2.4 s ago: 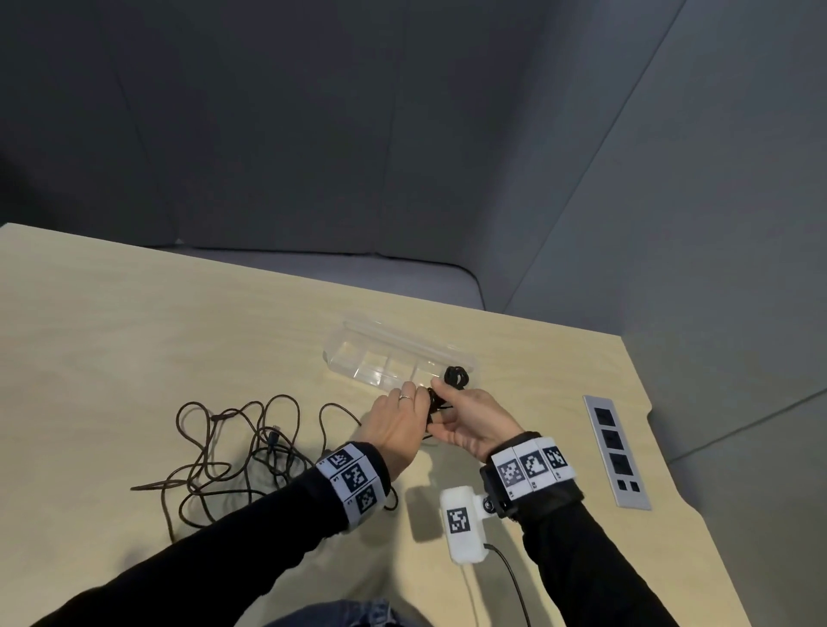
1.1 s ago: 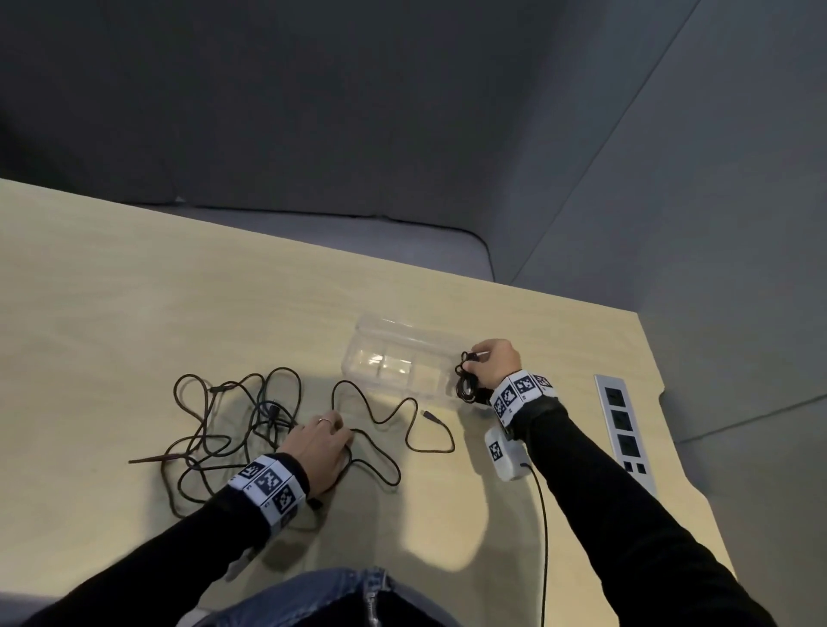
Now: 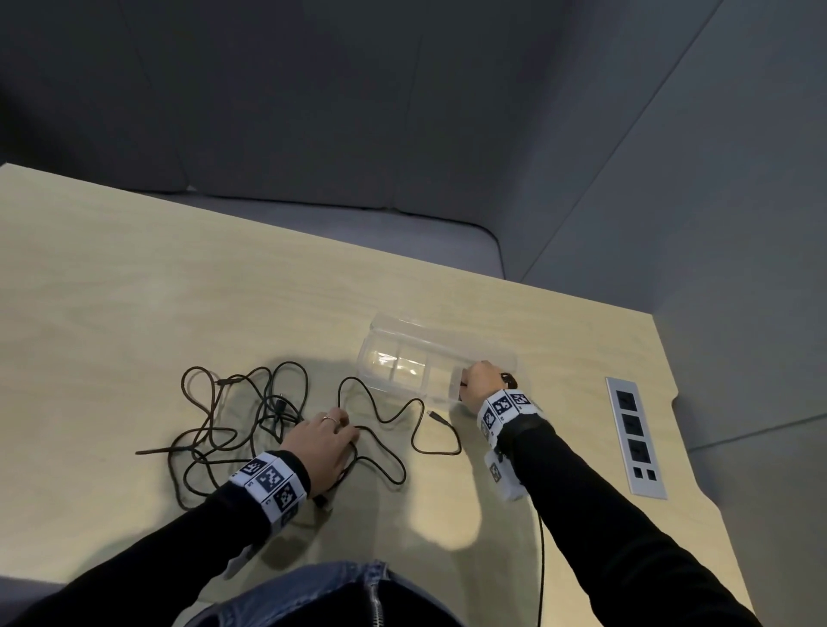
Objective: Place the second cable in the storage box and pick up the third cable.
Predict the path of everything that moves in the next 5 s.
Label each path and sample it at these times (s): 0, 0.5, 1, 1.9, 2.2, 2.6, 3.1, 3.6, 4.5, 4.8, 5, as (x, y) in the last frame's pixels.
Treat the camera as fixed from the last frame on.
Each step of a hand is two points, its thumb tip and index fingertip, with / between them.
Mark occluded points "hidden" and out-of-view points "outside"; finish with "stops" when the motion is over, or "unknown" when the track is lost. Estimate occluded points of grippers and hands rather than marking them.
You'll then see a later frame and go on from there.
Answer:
black cable: (384, 420) (386, 421) (446, 449) (435, 402) (522, 394) (543, 409) (456, 428) (531, 364) (527, 383) (563, 373) (566, 393)
left hand: (352, 445)/(359, 425) (336, 447)/(360, 439) (325, 415)/(336, 421) (370, 426)/(376, 429) (359, 432)/(364, 430) (364, 428)/(370, 423) (427, 408)/(428, 404) (427, 416)/(431, 404) (465, 439)/(468, 389) (444, 422)/(451, 434) (448, 418)/(459, 431)
right hand: (470, 380)/(465, 384) (392, 436)/(388, 418) (544, 479)/(541, 482) (470, 410)/(464, 420) (627, 389)/(615, 393) (623, 415)/(620, 409) (456, 432)/(449, 458) (589, 374)/(565, 389) (551, 385)/(529, 394) (627, 378)/(602, 379) (632, 397)/(607, 398)

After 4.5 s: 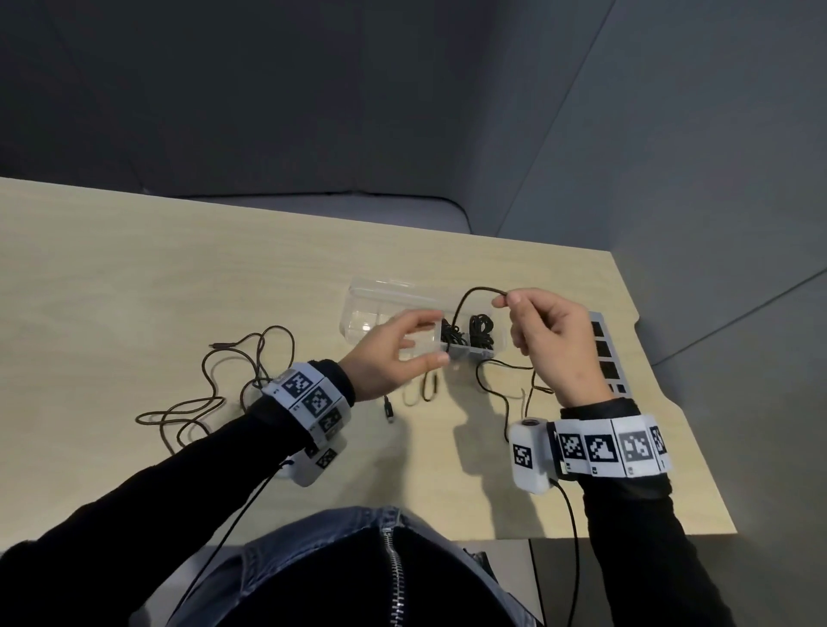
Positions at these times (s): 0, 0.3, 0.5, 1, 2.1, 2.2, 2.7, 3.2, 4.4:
black cable: (491, 291) (523, 281) (528, 300) (437, 367) (449, 331) (450, 327) (414, 303) (396, 370) (411, 346)
left hand: (445, 356)/(444, 317) (425, 346)/(433, 357) (427, 341)/(438, 349) (356, 261)/(376, 285) (441, 314)/(431, 367) (450, 329)/(440, 368) (370, 270)/(385, 293) (364, 271)/(379, 300) (438, 350)/(445, 365)
right hand: (513, 291)/(494, 301) (578, 278)/(556, 281) (586, 300)/(565, 303) (456, 383)/(453, 395) (454, 313)/(449, 326) (462, 312)/(455, 323) (449, 336)/(446, 332) (411, 374)/(407, 385) (418, 330)/(416, 331)

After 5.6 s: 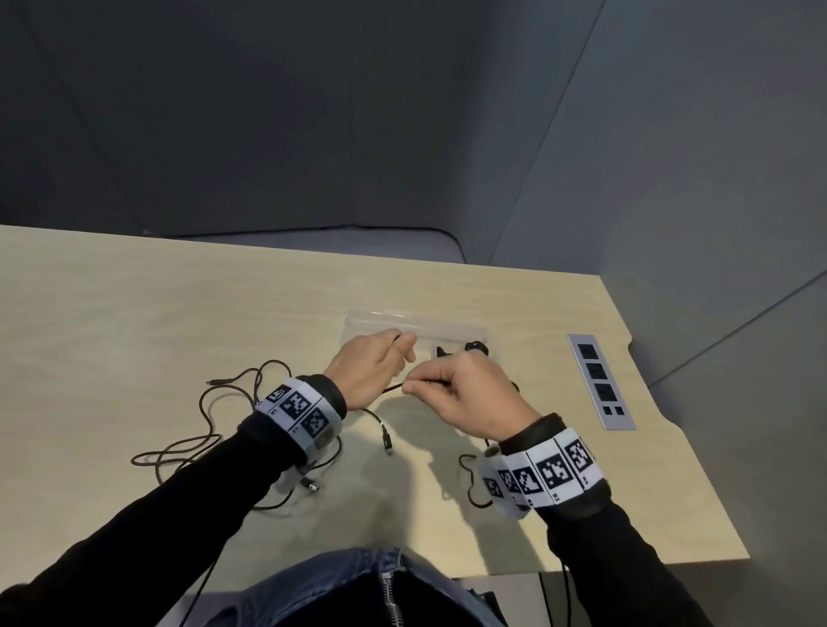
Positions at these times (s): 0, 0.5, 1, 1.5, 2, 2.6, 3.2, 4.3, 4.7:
black cable: (395, 387) (409, 357) (385, 340) (367, 382) (397, 377) (384, 356) (352, 392) (363, 360) (356, 347)
left hand: (415, 331)/(412, 363) (423, 350)/(425, 378) (377, 302)/(411, 309) (360, 288)/(369, 298) (425, 386)/(412, 398) (387, 319)/(412, 340) (344, 300)/(357, 323) (361, 323)/(386, 344) (357, 317)/(365, 324)
right hand: (405, 380)/(407, 386) (441, 342)/(451, 345) (451, 357)/(449, 369) (386, 410)/(382, 422) (401, 369)/(419, 357) (439, 348)/(441, 354) (371, 428)/(367, 442) (432, 374)/(421, 389) (384, 420)/(374, 433)

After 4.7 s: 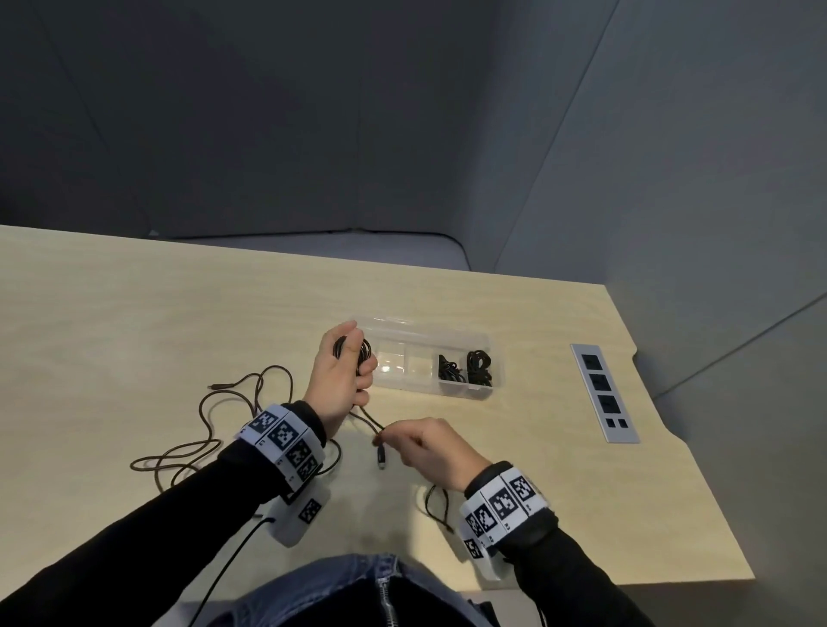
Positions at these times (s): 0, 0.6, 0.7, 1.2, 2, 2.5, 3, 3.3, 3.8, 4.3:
black cable: (358, 356) (384, 399) (377, 389) (377, 373) (404, 413) (402, 412) (415, 407) (409, 403) (433, 419) (418, 382)
left hand: (359, 326)/(367, 332) (403, 413)/(393, 413) (397, 393)/(395, 407) (378, 332)/(400, 341) (405, 356)/(419, 422) (417, 365)/(431, 352) (416, 423)/(409, 413) (415, 399)/(393, 424) (440, 427)/(409, 423) (399, 362)/(393, 372)
right hand: (384, 430)/(373, 443) (408, 382)/(408, 379) (418, 377)/(426, 376) (409, 391)/(395, 395) (396, 397)/(416, 384) (405, 393)/(393, 381) (424, 394)/(416, 383) (424, 394)/(416, 382) (418, 373)/(406, 371) (407, 411)/(411, 416)

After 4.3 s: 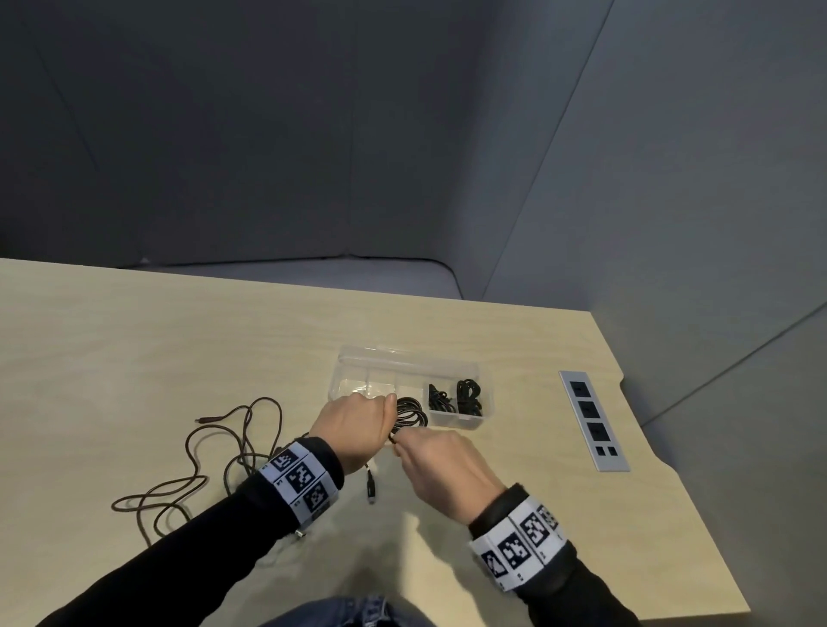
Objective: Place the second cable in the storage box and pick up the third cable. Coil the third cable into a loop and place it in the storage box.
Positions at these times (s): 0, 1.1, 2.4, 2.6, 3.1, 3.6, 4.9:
black cable: (407, 415) (399, 384) (346, 442) (349, 412) (411, 376) (404, 382) (445, 385)
black cable: (200, 463) (200, 463) (200, 463) (200, 463) (200, 463) (200, 463) (236, 460)
left hand: (388, 395)/(382, 405) (383, 366)/(373, 407) (361, 409)/(344, 451) (333, 401)/(331, 431) (203, 417)/(202, 421) (184, 424)/(184, 434) (262, 518)/(264, 452)
right hand: (396, 445)/(400, 450) (383, 421)/(398, 433) (356, 451)/(349, 453) (364, 421)/(357, 412) (415, 383)/(422, 377) (416, 388)/(419, 399) (294, 523)/(307, 454)

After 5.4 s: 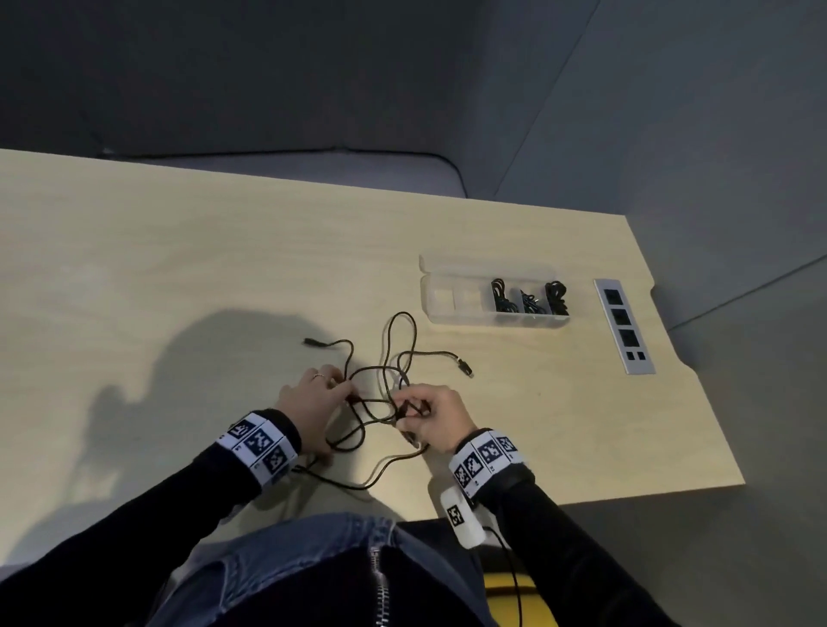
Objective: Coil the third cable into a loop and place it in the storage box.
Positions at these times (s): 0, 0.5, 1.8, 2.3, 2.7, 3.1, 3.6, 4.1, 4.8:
black cable: (394, 394) (448, 388) (426, 370) (454, 327) (476, 356) (505, 325) (506, 378) (528, 379) (559, 381)
black cable: (346, 407) (331, 342) (326, 331) (284, 326) (250, 319) (250, 319) (250, 319) (250, 319) (326, 321)
left hand: (330, 461)/(353, 397) (312, 365)/(328, 328) (385, 411)/(383, 362) (277, 325)/(258, 326) (282, 319)/(280, 295) (426, 415)/(431, 414) (356, 316)/(363, 321) (386, 323)/(388, 327) (328, 323)/(334, 333)
right hand: (400, 423)/(391, 400) (520, 388)/(524, 382) (429, 396)/(413, 390) (588, 276)/(589, 311) (550, 300)/(562, 333) (609, 250)/(597, 264) (590, 320)/(590, 338) (414, 335)/(409, 365) (662, 297)/(628, 313)

